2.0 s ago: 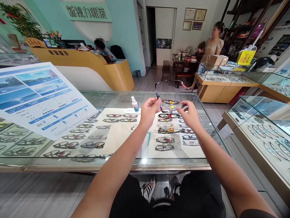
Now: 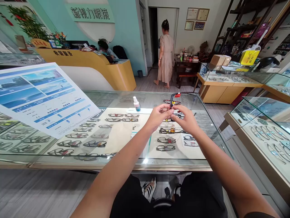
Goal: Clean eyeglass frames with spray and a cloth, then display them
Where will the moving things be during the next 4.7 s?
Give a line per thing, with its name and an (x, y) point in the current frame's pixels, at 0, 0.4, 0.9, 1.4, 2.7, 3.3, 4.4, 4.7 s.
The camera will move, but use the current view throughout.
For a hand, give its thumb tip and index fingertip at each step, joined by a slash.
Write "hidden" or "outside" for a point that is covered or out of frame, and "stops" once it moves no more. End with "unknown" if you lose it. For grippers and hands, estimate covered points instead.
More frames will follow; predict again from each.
black eyeglasses with red tag: (174, 104) (175, 104) (183, 100) (183, 99) (177, 104) (182, 101) (181, 103) (179, 104)
small spray bottle: (136, 104) (136, 104) (136, 103) (141, 100) (167, 112) (148, 101) (142, 104) (142, 104)
beige cleaning cloth: (120, 136) (120, 136) (120, 136) (120, 136) (120, 136) (120, 136) (123, 142) (120, 142)
left hand: (175, 111)/(171, 109) (173, 109)/(166, 109) (142, 103)/(131, 98) (149, 101)/(145, 100) (169, 105)/(164, 121) (153, 100)/(151, 103) (125, 138)/(130, 133) (126, 153)/(124, 152)
right hand: (171, 115)/(170, 109) (171, 114)/(170, 110) (177, 109)/(174, 105) (177, 109)/(174, 105) (175, 110)/(171, 107) (180, 107)/(175, 103) (179, 109)/(174, 105) (177, 110)/(173, 107)

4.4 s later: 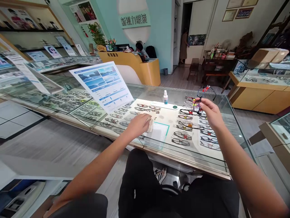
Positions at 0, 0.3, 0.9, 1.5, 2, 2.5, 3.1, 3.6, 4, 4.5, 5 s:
beige cleaning cloth: (148, 123) (146, 123) (148, 123) (154, 118) (168, 110) (186, 99) (187, 105) (188, 106) (189, 106) (189, 107) (191, 105)
left hand: (150, 121)/(153, 118) (149, 132)/(147, 132) (150, 128)/(149, 129) (148, 106)/(149, 109) unknown

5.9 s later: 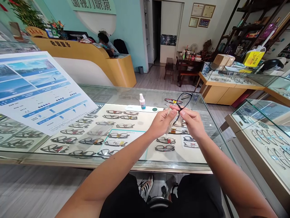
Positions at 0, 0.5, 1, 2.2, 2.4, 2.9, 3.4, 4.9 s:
black eyeglasses with red tag: (180, 108) (183, 106) (179, 108) (178, 107) (179, 107) (179, 106) (188, 103) (193, 60)
beige cleaning cloth: (174, 119) (180, 121) (175, 123) (173, 124) (177, 124) (176, 125) (169, 116) (143, 130)
left hand: (176, 110)/(174, 121) (183, 121)/(178, 122) (177, 109)/(174, 118) (178, 110)/(176, 115) (177, 110)/(175, 119) (181, 114)/(178, 115) (170, 102)/(168, 112) (187, 72)/(175, 48)
right hand: (179, 112)/(173, 117) (183, 107)/(175, 109) (178, 112)/(171, 111) (177, 110)/(169, 111) (179, 109)/(172, 111) (179, 109)/(171, 111) (189, 103)/(180, 104) (206, 81)/(214, 53)

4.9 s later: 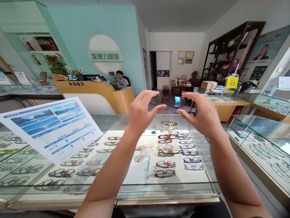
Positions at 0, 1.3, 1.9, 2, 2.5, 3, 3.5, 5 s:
black eyeglasses with red tag: (169, 101) (165, 95) (167, 96) (168, 96) (167, 96) (165, 96) stops
left hand: (167, 107)/(160, 96) (160, 98)/(152, 90) (162, 100)/(156, 93) (163, 100)/(156, 94) (163, 100)/(154, 93) (164, 101)/(152, 92) (163, 102)/(151, 91) (160, 103)/(147, 90)
right hand: (179, 111)/(180, 96) (175, 99)/(176, 92) (177, 99)/(177, 92) (177, 99)/(177, 92) (177, 100)/(177, 91) (178, 100)/(176, 90) (178, 100)/(176, 91) (180, 94)/(178, 97)

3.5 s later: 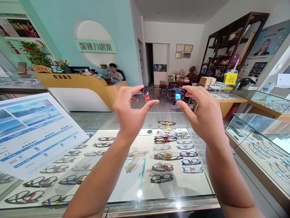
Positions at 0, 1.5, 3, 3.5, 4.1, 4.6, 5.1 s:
black eyeglasses with red tag: (164, 94) (162, 96) (168, 100) (162, 102) (170, 138) (170, 143) (171, 145)
left hand: (161, 104)/(145, 87) (157, 104)/(140, 87) (162, 101)/(158, 101) (164, 104)/(161, 106) (169, 138)/(168, 139) (169, 142)/(169, 143) (169, 145)/(169, 147)
right hand: (182, 101)/(178, 89) (185, 93)/(182, 97) (172, 102)/(171, 104) (167, 107)/(164, 111) (170, 104)/(176, 115) (170, 106)/(174, 117) (170, 106)/(177, 118)

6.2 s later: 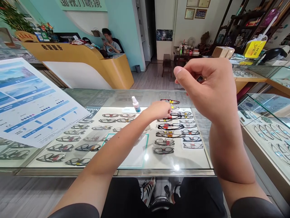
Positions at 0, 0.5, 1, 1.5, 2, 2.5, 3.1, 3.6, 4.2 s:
dark eyeglasses with red tag: (170, 116) (163, 83) (155, 51) (165, 62) (165, 62) (166, 62) (163, 61) (161, 59) (159, 57)
left hand: (169, 116)/(168, 116) (169, 84)/(163, 89) (162, 57)/(159, 71) (170, 60)/(168, 75) (171, 59)/(168, 75) (171, 60)/(167, 75) (169, 59)/(166, 74) (166, 56)/(164, 72) (164, 55)/(162, 71)
right hand: (175, 70)/(181, 91) (178, 64)/(183, 86) (176, 81)/(181, 62) (176, 75)/(180, 65) (182, 73)/(182, 67) (183, 74)/(181, 71) (181, 74)/(178, 75) (180, 74)/(175, 76) (172, 76)/(172, 76)

